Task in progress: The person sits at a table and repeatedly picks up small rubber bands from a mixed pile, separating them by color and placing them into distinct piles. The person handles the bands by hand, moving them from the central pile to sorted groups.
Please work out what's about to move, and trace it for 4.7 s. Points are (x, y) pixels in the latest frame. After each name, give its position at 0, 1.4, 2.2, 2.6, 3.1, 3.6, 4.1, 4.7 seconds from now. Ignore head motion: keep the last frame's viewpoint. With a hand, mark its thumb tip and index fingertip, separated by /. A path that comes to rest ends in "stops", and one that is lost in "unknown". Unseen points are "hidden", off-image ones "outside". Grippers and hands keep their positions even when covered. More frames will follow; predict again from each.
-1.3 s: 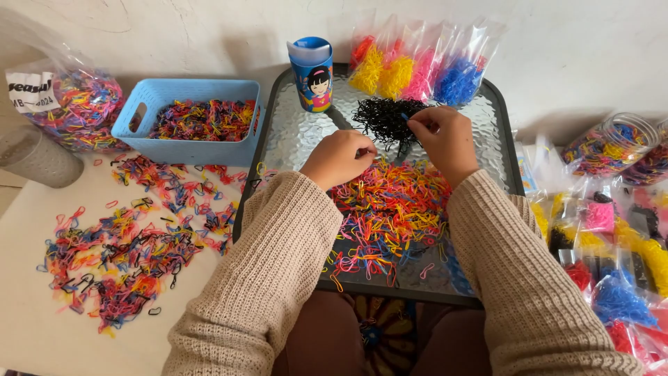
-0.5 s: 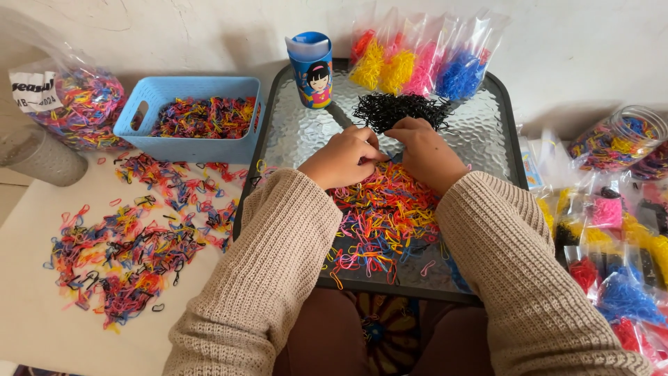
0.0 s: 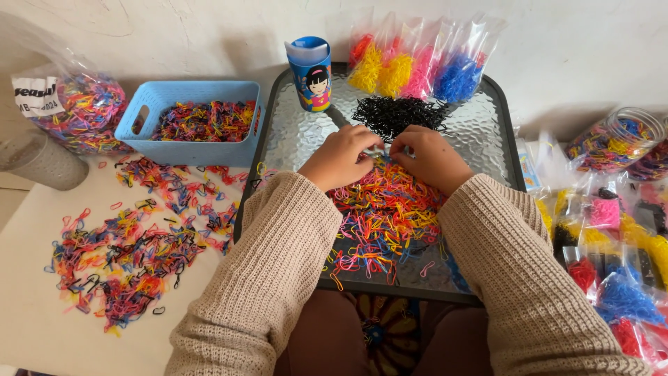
left hand: (370, 162)/(382, 149) (362, 152)/(376, 149) (362, 218)/(362, 204) (369, 201)/(370, 199) (366, 200)/(379, 182) (370, 189)/(380, 188) (374, 196)/(388, 183) (380, 190)/(388, 179)
right hand: (395, 154)/(393, 151) (425, 155)/(408, 160) (387, 196)/(386, 195) (400, 197)/(386, 193) (393, 221)/(387, 221) (394, 223)/(396, 222) (400, 193)/(404, 199) (401, 192)/(403, 190)

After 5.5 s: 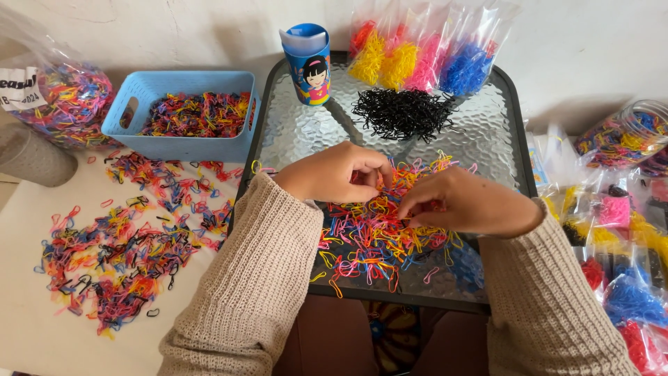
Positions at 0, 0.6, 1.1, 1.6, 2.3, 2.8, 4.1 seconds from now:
left hand: (376, 191)/(393, 186) (384, 191)/(396, 191) (380, 210)/(401, 220) (373, 207)/(390, 217) (376, 199)/(378, 210) (372, 189)/(384, 200) (366, 145)/(378, 144)
right hand: (407, 221)/(397, 219) (412, 207)/(403, 207) (406, 222)/(402, 221) (397, 229)/(390, 226) (402, 226)/(401, 228) (400, 220)/(389, 227) (434, 143)/(407, 144)

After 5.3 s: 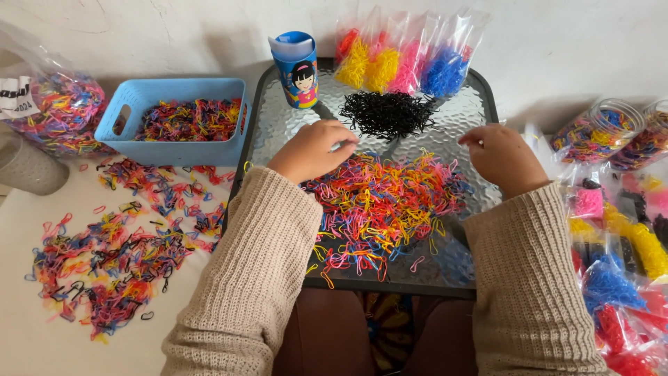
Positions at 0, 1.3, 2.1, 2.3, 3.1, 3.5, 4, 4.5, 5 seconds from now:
left hand: (353, 146)/(358, 144) (359, 158)/(359, 147) (382, 182)/(382, 180) (379, 180)/(377, 177) (396, 217)/(401, 205) (395, 208)/(393, 206) (400, 202)/(399, 201) (402, 191)/(408, 182) (399, 189)/(406, 187)
right hand: (470, 140)/(463, 139) (424, 176)/(417, 171) (421, 185)/(420, 189) (422, 186)/(422, 192) (414, 198)/(415, 197) (421, 189)/(423, 191) (421, 192)/(422, 192) (422, 187)/(410, 189) (420, 187)/(412, 188)

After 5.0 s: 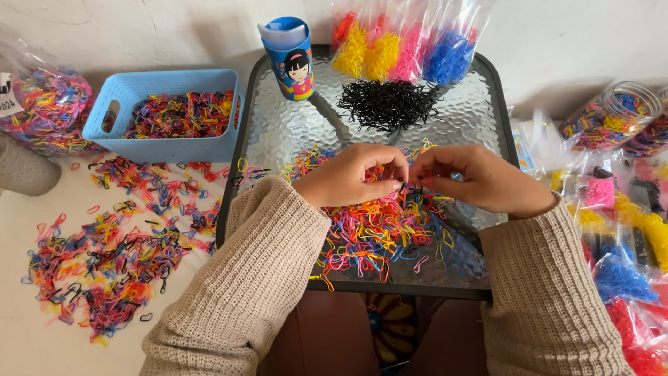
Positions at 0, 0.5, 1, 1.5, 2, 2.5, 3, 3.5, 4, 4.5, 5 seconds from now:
black rubber band: hidden hidden hidden hidden hidden hidden hidden hidden (418, 194) (425, 175) (432, 155)
left hand: (399, 183)/(407, 181) (395, 181)/(400, 179) (394, 180)/(397, 178) (364, 132)/(364, 124) (354, 123)/(363, 109) (355, 147)/(366, 151) (353, 145)/(370, 137) (388, 173)/(393, 160) (382, 188)/(389, 180) (407, 216)/(412, 202) (407, 205)/(404, 202)
right hand: (422, 180)/(413, 181) (424, 182)/(422, 179) (418, 187)/(416, 184) (434, 173)/(432, 164) (434, 110)/(427, 90) (432, 160)/(419, 160) (419, 197)/(416, 192) (416, 182)/(417, 177) (426, 196)/(427, 191) (427, 189)/(430, 186) (439, 159)/(434, 159)

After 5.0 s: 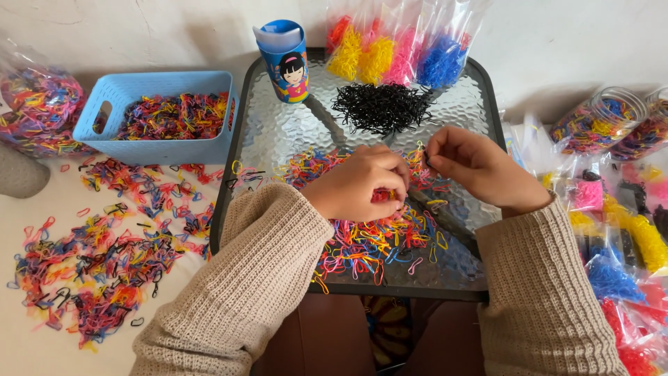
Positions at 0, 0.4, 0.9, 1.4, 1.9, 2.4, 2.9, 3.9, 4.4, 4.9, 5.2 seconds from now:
black rubber band: (426, 158) (420, 152) (416, 154) (414, 102) hidden hidden hidden hidden hidden hidden hidden
left hand: (401, 207)/(398, 204) (404, 164)/(409, 149) (392, 155)/(389, 152) (373, 153)/(372, 149) (354, 140)/(359, 139) (341, 141)/(350, 148) (345, 157)/(361, 150) (373, 186)/(376, 180) (411, 275)/(419, 254) (420, 202)/(421, 207) (403, 168)/(402, 165)
right hand: (432, 161)/(427, 161) (426, 158)/(422, 156) (418, 155)/(419, 150) (413, 109)/(418, 98) (422, 137)/(419, 133) (441, 140)/(433, 137) (380, 161)/(381, 158) (401, 176)/(405, 173) (405, 171)/(412, 171) (410, 171)/(410, 164) (411, 161)/(408, 150)

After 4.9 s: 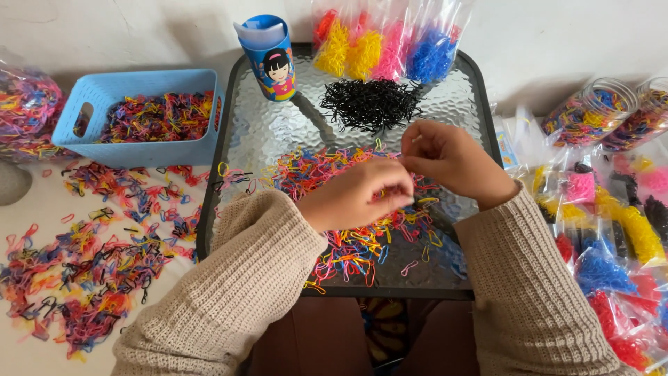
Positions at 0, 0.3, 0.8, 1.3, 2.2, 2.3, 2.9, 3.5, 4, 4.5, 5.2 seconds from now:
left hand: (411, 195)/(412, 200) (393, 162)/(393, 158) (392, 158)/(392, 146) (388, 155)/(384, 141) (348, 148)/(361, 153) (346, 148)/(356, 152) (339, 144)/(348, 141) (361, 155)/(362, 148) (391, 204)/(383, 189) (392, 205)/(389, 194) (391, 182)/(392, 182)
right hand: (401, 164)/(401, 157) (402, 154)/(398, 143) (401, 154)/(396, 145) (390, 160)/(384, 147) (436, 110)/(424, 101) (436, 119)/(423, 114) (411, 162)/(402, 165) (408, 220)/(413, 216) (401, 181)/(399, 176) (412, 225)/(414, 215) (416, 193)/(417, 191)

